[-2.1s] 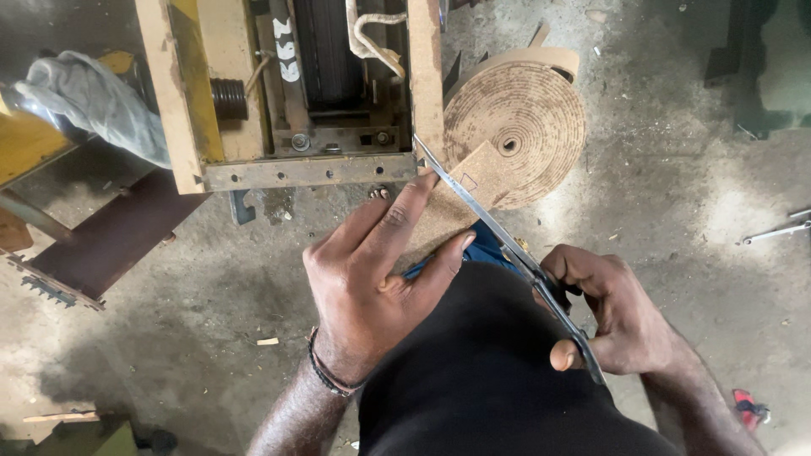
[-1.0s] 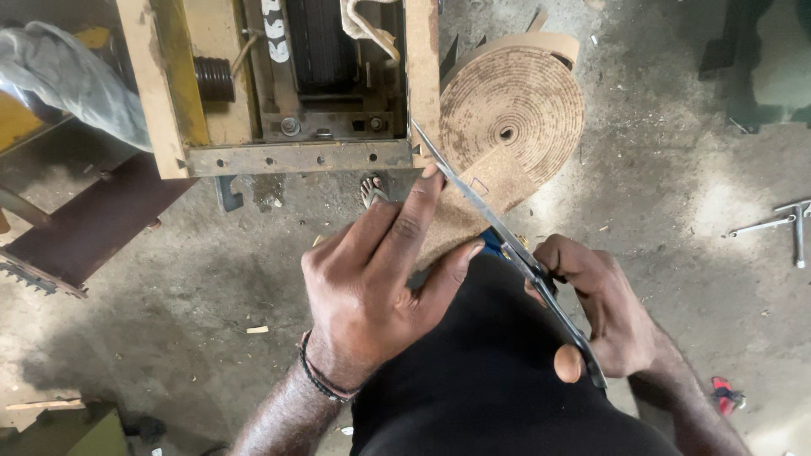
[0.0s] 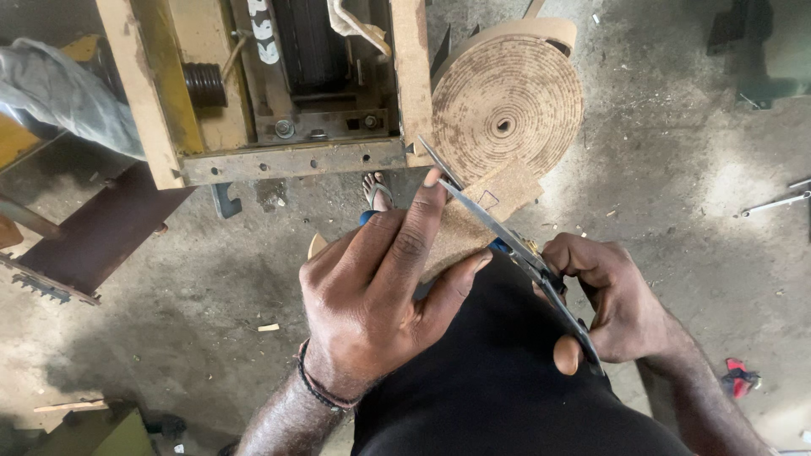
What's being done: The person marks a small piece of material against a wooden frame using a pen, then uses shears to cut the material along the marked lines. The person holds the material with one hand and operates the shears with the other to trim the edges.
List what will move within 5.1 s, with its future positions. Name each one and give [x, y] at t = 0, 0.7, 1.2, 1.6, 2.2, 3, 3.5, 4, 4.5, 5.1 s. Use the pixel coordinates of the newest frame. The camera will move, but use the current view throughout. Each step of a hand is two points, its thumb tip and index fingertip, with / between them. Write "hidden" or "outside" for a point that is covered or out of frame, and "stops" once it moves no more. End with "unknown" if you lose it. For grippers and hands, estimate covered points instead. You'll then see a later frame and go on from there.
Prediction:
large black-handled shears: [532, 263] [526, 255] [543, 270] [549, 305] [549, 306] [527, 281] [673, 186] [655, 149] [655, 207] [578, 300]
marked cork strip: [450, 238] [451, 230] [465, 257] [469, 295] [471, 294] [446, 250] [469, 270] [516, 208] [610, 185] [573, 139]
left hand: [486, 258]/[435, 177] [484, 251]/[434, 202] [504, 278]/[456, 215] [494, 302]/[454, 248] [481, 296]/[452, 252] [475, 275]/[428, 218] [463, 307]/[466, 233] [555, 340]/[490, 260] [520, 276]/[515, 243] [483, 210]/[492, 206]
right hand: [566, 369]/[553, 289] [584, 371]/[547, 297] [570, 386]/[563, 288] [552, 395]/[579, 297] [549, 391]/[582, 301] [589, 397]/[565, 315] [698, 329]/[640, 258] [570, 313]/[581, 266] [622, 323]/[624, 280] [700, 410]/[579, 323]

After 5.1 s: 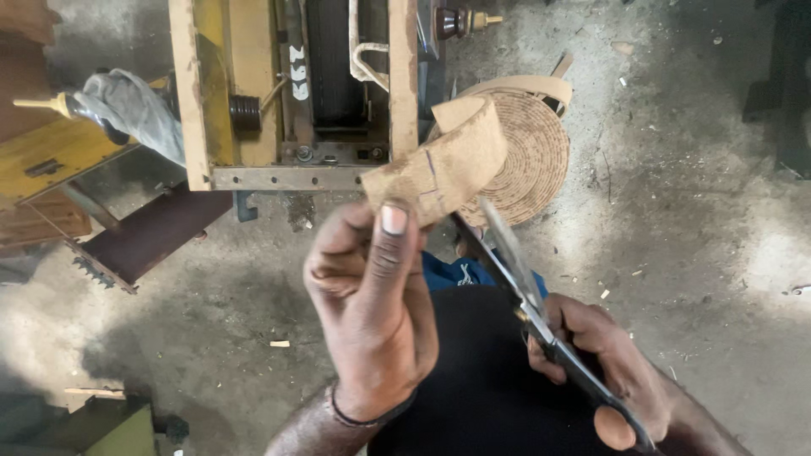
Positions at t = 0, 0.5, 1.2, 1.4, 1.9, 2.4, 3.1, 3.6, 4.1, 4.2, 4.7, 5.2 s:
large black-handled shears: [531, 315] [490, 291] [481, 292] [478, 286] [479, 285] [474, 281] [482, 286] [481, 283] stops
marked cork strip: [466, 152] [501, 166] [487, 155] [477, 158] [468, 158] [453, 160] [455, 160] [454, 158] [454, 156] [450, 156] [436, 159] [403, 155]
left hand: [393, 207]/[400, 204] [409, 248]/[417, 228] [402, 253]/[420, 242] [398, 250]/[412, 234] [404, 247]/[410, 228] [398, 254]/[402, 239] [400, 252]/[409, 234] [395, 252]/[413, 237] [393, 252]/[410, 235] [394, 251]/[412, 234] [393, 246]/[392, 221] [385, 233]/[387, 220]
right hand: [623, 426]/[541, 343] [554, 420]/[504, 336] [546, 424]/[491, 334] [548, 418]/[489, 334] [542, 410]/[494, 330] [532, 403]/[499, 332] [531, 406]/[511, 333] [534, 410]/[518, 333] [533, 404]/[522, 333] [533, 403]/[525, 333] [537, 392]/[529, 333] [545, 387]/[522, 338]

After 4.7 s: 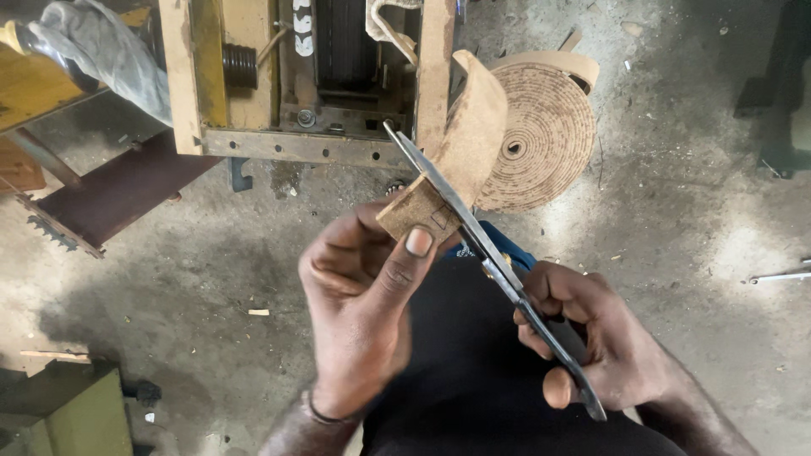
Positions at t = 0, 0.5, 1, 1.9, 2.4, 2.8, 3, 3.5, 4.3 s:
large black-handled shears: [499, 269] [503, 271] [506, 279] [505, 294] [503, 298] [500, 302] [495, 304] [498, 296] [500, 302]
marked cork strip: [473, 137] [435, 130] [421, 125] [458, 148] [465, 146] [476, 148] [476, 146] [467, 152] [473, 142]
left hand: [417, 233]/[416, 205] [408, 217]/[410, 202] [408, 228]/[405, 210] [454, 249]/[445, 242] [452, 254]/[440, 252] [452, 240]/[441, 246] [452, 240]/[448, 241] stops
right hand: [557, 395]/[541, 327] [574, 394]/[534, 333] [574, 410]/[537, 350] [545, 439]/[526, 360] [526, 442]/[525, 362] [524, 455]/[508, 358] [515, 455]/[505, 359] [538, 441]/[511, 381] [529, 445]/[516, 385]

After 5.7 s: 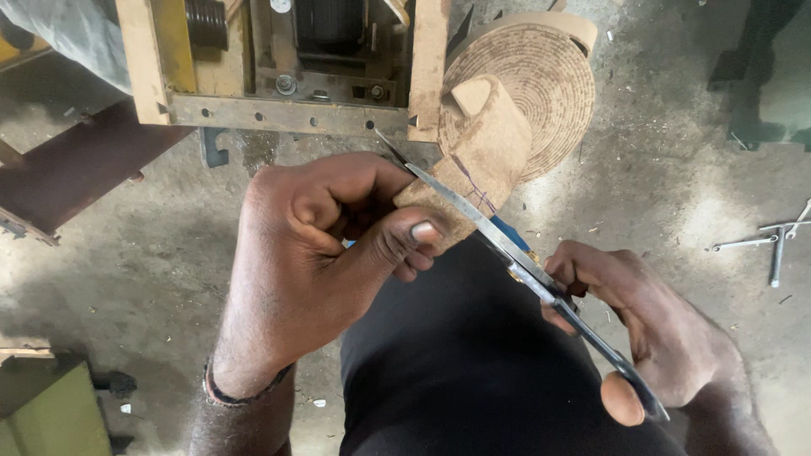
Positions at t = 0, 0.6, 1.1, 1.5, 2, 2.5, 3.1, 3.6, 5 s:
large black-handled shears: [523, 269] [526, 265] [536, 262] [535, 258] [547, 246] [550, 208] [555, 170] [560, 180] [553, 183]
marked cork strip: [492, 146] [509, 138] [514, 134] [538, 129] [551, 112] [596, 105] [594, 77] [588, 81] [571, 97]
left hand: [433, 213]/[429, 218] [456, 210]/[449, 215] [484, 220]/[472, 212] [472, 211]/[473, 213] [488, 187]/[496, 188] [521, 156]/[526, 161] [523, 141]/[524, 153] [522, 149]/[523, 159] [512, 168]/[513, 179]
right hand: [598, 390]/[545, 279] [610, 390]/[560, 309] [605, 385]/[562, 303] [626, 386]/[561, 291] [621, 372]/[569, 289] [571, 307]/[574, 264] [585, 234]/[585, 218] [586, 235]/[586, 219] [580, 226]/[588, 211]

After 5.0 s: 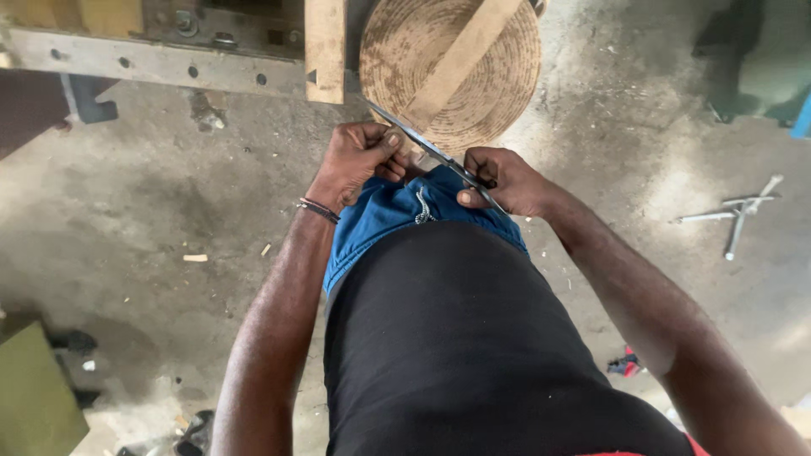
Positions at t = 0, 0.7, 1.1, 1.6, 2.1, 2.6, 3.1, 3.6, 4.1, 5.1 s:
large black-handled shears: [437, 155] [429, 155] [492, 146] [554, 152] [557, 178] [521, 223] [481, 199] [471, 197] stops
marked cork strip: [459, 61] [474, 56] [472, 27] [473, 48] [470, 0] outside outside outside outside [366, 18]
left hand: [399, 136]/[401, 148] [397, 142]/[400, 149] [370, 141]/[345, 109] [421, 138]/[405, 127] [461, 78]/[456, 58] [432, 63]/[420, 26] [424, 109]/[392, 94] [418, 102]/[387, 100] [414, 106]/[383, 103] [418, 122]/[394, 116]
right hand: [457, 201]/[474, 187] [446, 204]/[457, 189] [505, 192]/[522, 176] [597, 209]/[549, 206] [513, 260]/[522, 238] [551, 341]/[515, 288] [498, 336]/[484, 271] [478, 333]/[473, 269] [472, 332]/[476, 274] [489, 337]/[478, 274]

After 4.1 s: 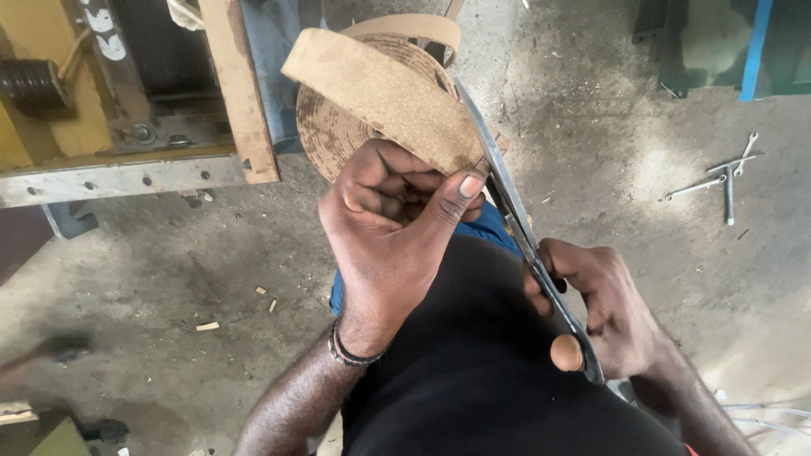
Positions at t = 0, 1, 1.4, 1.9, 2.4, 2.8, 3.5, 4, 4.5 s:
large black-handled shears: [520, 231] [519, 235] [525, 237] [526, 239] [526, 244] [524, 243] [566, 228] [513, 227] [505, 237]
marked cork strip: [390, 96] [407, 118] [403, 102] [409, 103] [407, 103] [398, 106] [451, 96] [388, 98] [386, 110]
left hand: [464, 178]/[436, 181] [469, 188]/[445, 187] [467, 189]/[449, 184] [469, 192]/[456, 183] [466, 197]/[453, 186] [458, 206]/[444, 176] [511, 211]/[508, 206] [458, 215]/[454, 221] [449, 216]/[442, 219]
right hand: [563, 359]/[542, 297] [581, 361]/[543, 296] [575, 357]/[550, 298] [581, 359]/[562, 303] [583, 357]/[564, 306] [599, 354]/[567, 306] [584, 315]/[579, 276] [569, 341]/[551, 287] [586, 354]/[539, 292]

